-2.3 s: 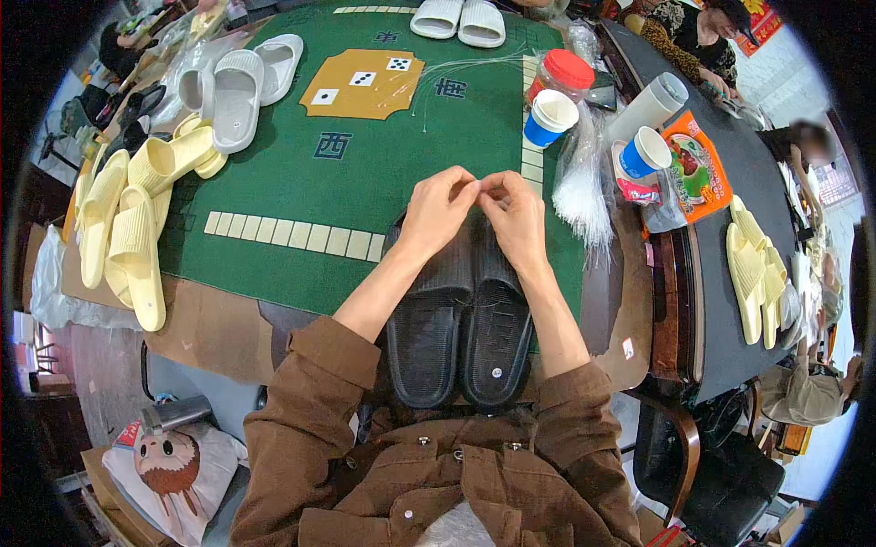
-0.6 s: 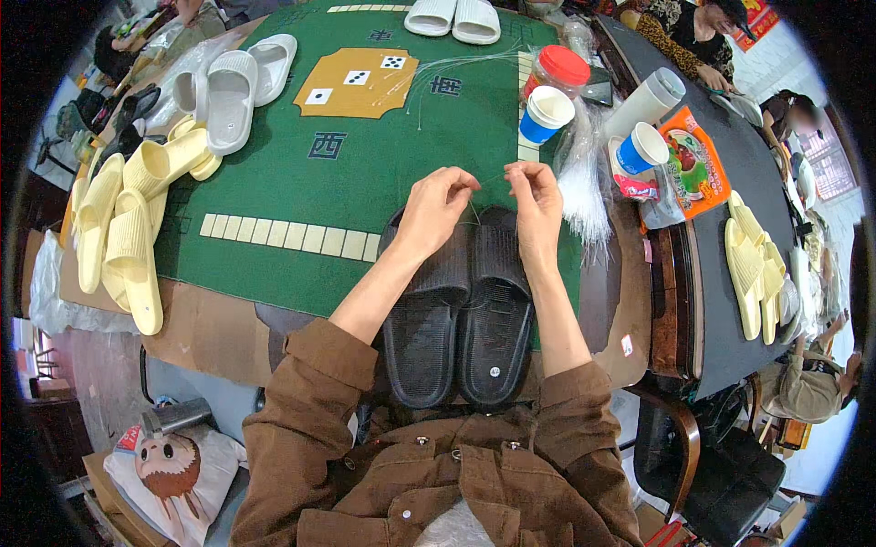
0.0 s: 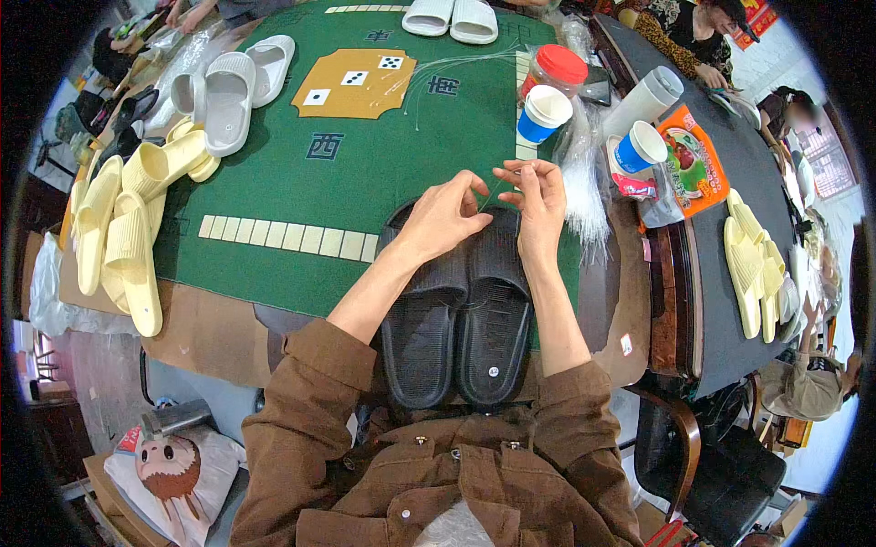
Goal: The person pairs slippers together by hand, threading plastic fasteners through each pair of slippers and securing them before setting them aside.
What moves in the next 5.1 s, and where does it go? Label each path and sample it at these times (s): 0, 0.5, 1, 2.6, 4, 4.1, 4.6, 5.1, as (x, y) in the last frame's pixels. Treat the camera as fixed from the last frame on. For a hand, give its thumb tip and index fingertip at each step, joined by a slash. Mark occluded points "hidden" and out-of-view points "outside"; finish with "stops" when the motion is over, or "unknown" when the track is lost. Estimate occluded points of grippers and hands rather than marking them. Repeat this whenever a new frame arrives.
clear plastic fastener: (490, 196) (491, 192) (474, 206) hidden hidden hidden hidden hidden
left hand: (485, 221)/(479, 201) (490, 220)/(486, 178) (435, 229)/(477, 115) (174, 253)/(172, 107) (149, 209)/(157, 94) (171, 199)/(180, 84) (161, 210)/(162, 92) (146, 237)/(140, 125)
right hand: (528, 164)/(523, 164) (534, 161)/(526, 161) (524, 171)/(517, 172) (836, 391)/(846, 358) (766, 358)/(778, 330) (777, 363)/(789, 335) (798, 359)/(812, 337) (787, 352)/(802, 337)

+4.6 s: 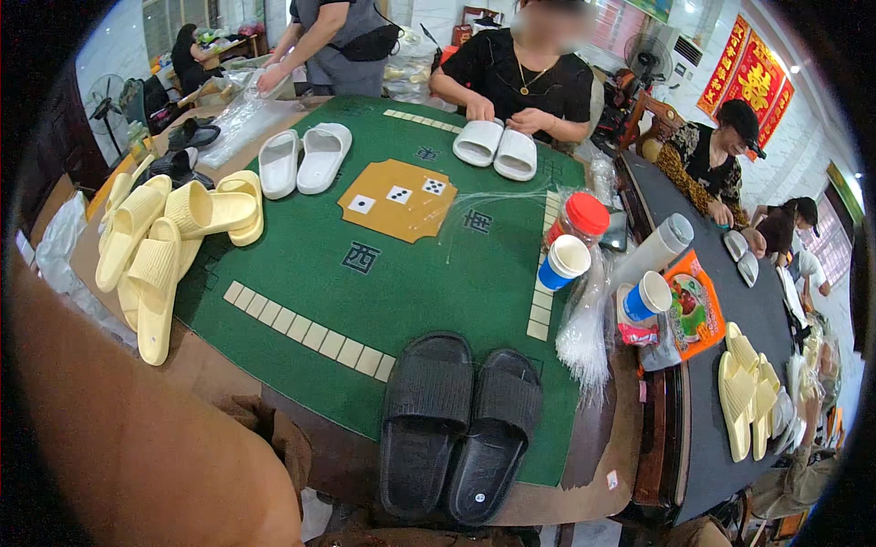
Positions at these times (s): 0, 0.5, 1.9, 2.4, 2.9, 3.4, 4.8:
black slipper (left foot): (426, 417) (426, 417) (426, 417) (426, 417) (426, 417) (429, 406) (239, 248)
black slipper (right foot): (497, 432) (497, 432) (497, 432) (497, 432) (497, 432) (546, 463) (305, 270)
yellow slipper (left foot): (735, 401) (735, 401) (735, 401) (721, 376) (703, 432) (694, 449) (455, 440)
yellow slipper (right foot): hidden hidden (740, 350) (735, 349) (730, 395) (725, 414) (511, 407)
left hand: (257, 339)/(269, 224) (235, 352)/(241, 243) (481, 471)/(523, 405) (450, 445)/(484, 420) (456, 452)/(503, 424) (466, 481)/(483, 442) (284, 255)/(290, 250)
right hand: (776, 470)/(792, 447) (766, 466)/(782, 449) (752, 428)/(752, 420) (734, 378)/(738, 371) (718, 426)/(723, 421) (712, 446)/(716, 428) (489, 435)/(505, 422)

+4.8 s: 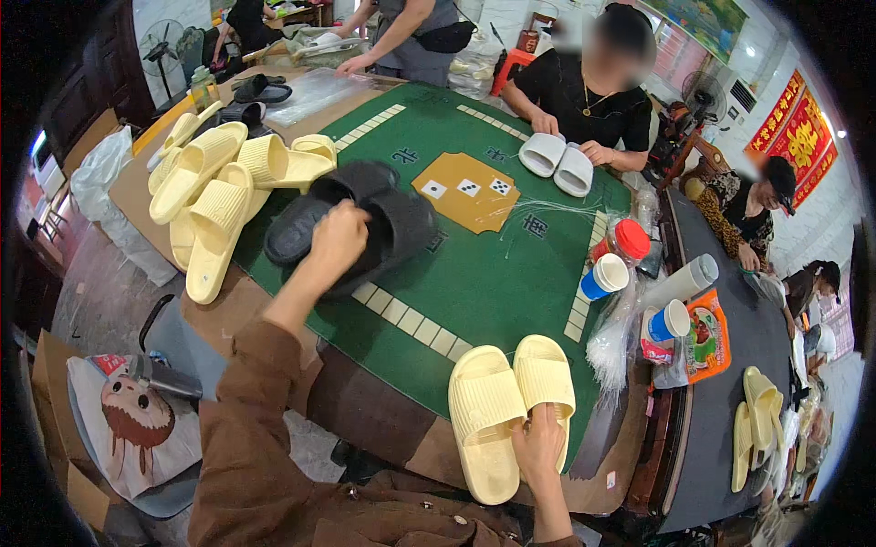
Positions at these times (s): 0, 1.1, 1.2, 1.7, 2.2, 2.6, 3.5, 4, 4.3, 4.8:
black slipper (left foot): (322, 208) (347, 139) stops
black slipper (right foot): (387, 241) (406, 174) stops
yellow slipper (left foot): (486, 418) (438, 398) (440, 400) (439, 398) (450, 406) (451, 409) (484, 385) stops
yellow slipper (right foot): (546, 394) (523, 388) (539, 394) (539, 394) (539, 394) (539, 394) (544, 401) (537, 403) stops
clear plastic fastener: hidden hidden hidden hidden hidden (617, 387) (516, 413) (490, 437) (474, 433) (445, 518)
left hand: (358, 223)/(364, 219) (480, 385)/(497, 342) (482, 386)/(499, 342) (477, 382)/(498, 339) (487, 395)/(509, 357) (491, 401)/(512, 362) (491, 420)/(513, 396) (478, 439)/(490, 434) (411, 383)/(418, 375) (445, 432)/(457, 431)
right hand: (514, 420)/(531, 411) (524, 410)/(523, 390) (584, 399)/(571, 387) (687, 365)/(689, 343) (595, 374)/(601, 348) (620, 387)/(626, 370) (531, 434)/(553, 392) (490, 449)/(515, 405) (538, 465)/(538, 445) (517, 479)/(510, 451)

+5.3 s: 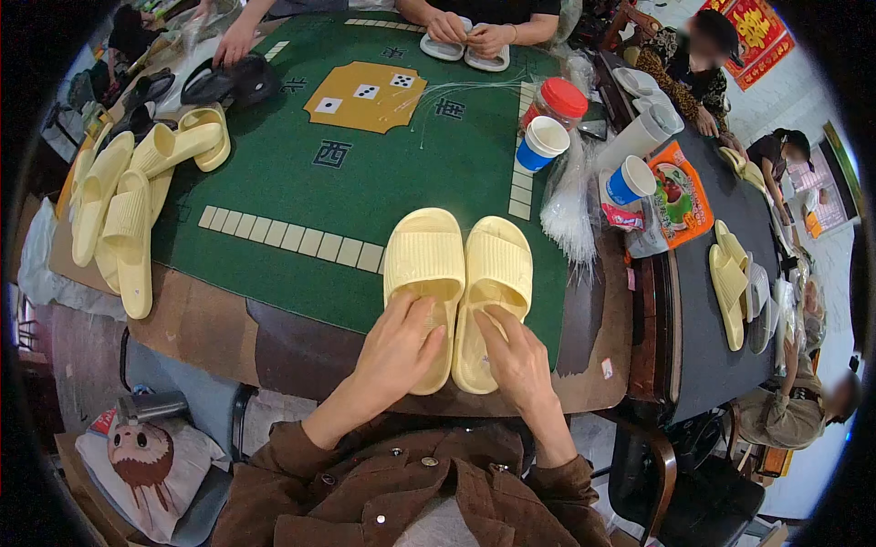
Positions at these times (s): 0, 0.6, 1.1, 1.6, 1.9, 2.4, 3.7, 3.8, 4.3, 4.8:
clear plastic fastener: (456, 342) hidden hidden hidden hidden hidden (500, 285) (499, 256) (464, 225) (453, 224)
left hand: (440, 331)/(429, 298) (483, 322)/(442, 306) (478, 331)/(443, 307) (479, 332)/(448, 298) (478, 321)/(451, 290) (490, 324)/(451, 304) (481, 306)/(451, 280) (480, 301)/(451, 286) stops
right hand: (496, 345)/(482, 315) (484, 319)/(482, 287) (484, 324)/(481, 287) (481, 308)/(486, 295) (475, 305)/(480, 291) (499, 284)/(478, 285) (528, 278)/(520, 272) (526, 238)/(521, 235) (474, 206)/(473, 203) (458, 213)/(457, 212)

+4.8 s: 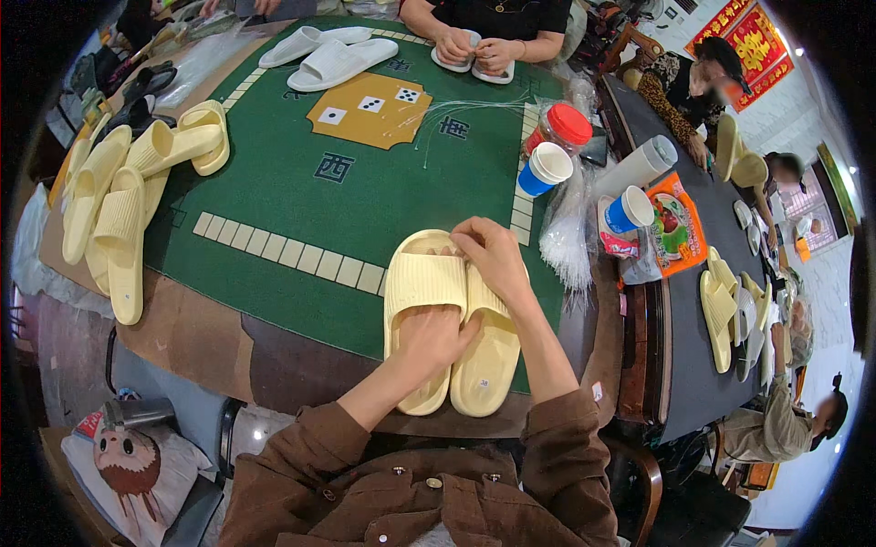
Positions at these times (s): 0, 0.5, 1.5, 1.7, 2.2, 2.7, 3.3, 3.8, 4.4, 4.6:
clear plastic fastener: (453, 246) (469, 229) (473, 220) (473, 222) (476, 223) (473, 225) (481, 229) (485, 231) (495, 213) (505, 216)
left hand: (481, 319)/(450, 302) (440, 302)/(444, 272) (465, 214)/(461, 216) (469, 219)/(465, 220) (472, 219)/(469, 221) (466, 213)/(465, 216) (475, 232)/(470, 227) (484, 256)/(472, 253) (454, 207)/(460, 201) (458, 205)/(466, 201)
right hand: (458, 236)/(457, 234) (494, 214)/(487, 211) (481, 224)/(479, 217) (480, 224)/(479, 218) (480, 227)/(481, 222) (483, 225)/(484, 217) (495, 217)/(493, 216) (510, 213)/(505, 213) (554, 222)/(553, 219) (572, 236)/(573, 236)

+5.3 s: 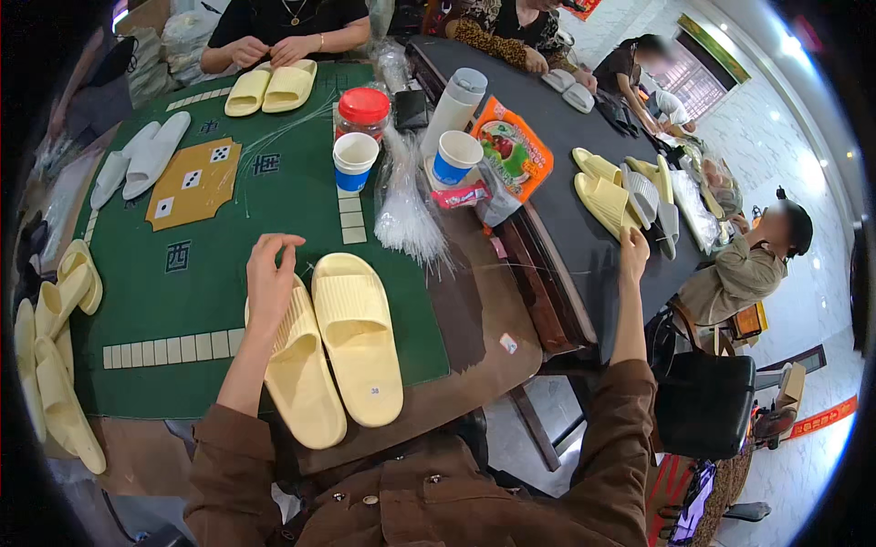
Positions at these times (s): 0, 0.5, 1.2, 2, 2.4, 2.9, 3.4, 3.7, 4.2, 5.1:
yellow slipper (left foot): (298, 362) (298, 362) (298, 362) (286, 344) (276, 352) (134, 391) (35, 278) (63, 278) stops
yellow slipper (right foot): (356, 335) (356, 335) (356, 335) (357, 336) (346, 340) (194, 374) (71, 260) (101, 276) stops
yellow slipper (left foot): (609, 206) (580, 258) (586, 250) (589, 261) (534, 310) (352, 355) (343, 356) (335, 357) (281, 378) (290, 393)
yellow slipper (right foot): (600, 168) (600, 168) (592, 205) (596, 214) (557, 268) (405, 320) (402, 320) (394, 316) (355, 353) (360, 351)
left hand: (288, 246)/(296, 241) (288, 251)/(295, 248) (305, 322)/(313, 316) (364, 390)/(350, 347) (348, 377)/(326, 336) (216, 377)/(202, 352) (95, 253)/(83, 239) (129, 275)/(119, 245) (320, 348)/(301, 292) (343, 352)/(332, 310)
right hand: (625, 228)/(628, 228) (596, 292)/(603, 289) (608, 224)/(617, 215) (614, 245)/(614, 234) (560, 302)/(563, 292) (391, 335)/(408, 332) (384, 338)/(404, 334) (376, 339)/(398, 337) (340, 365)/(336, 354) (533, 166)/(520, 134)

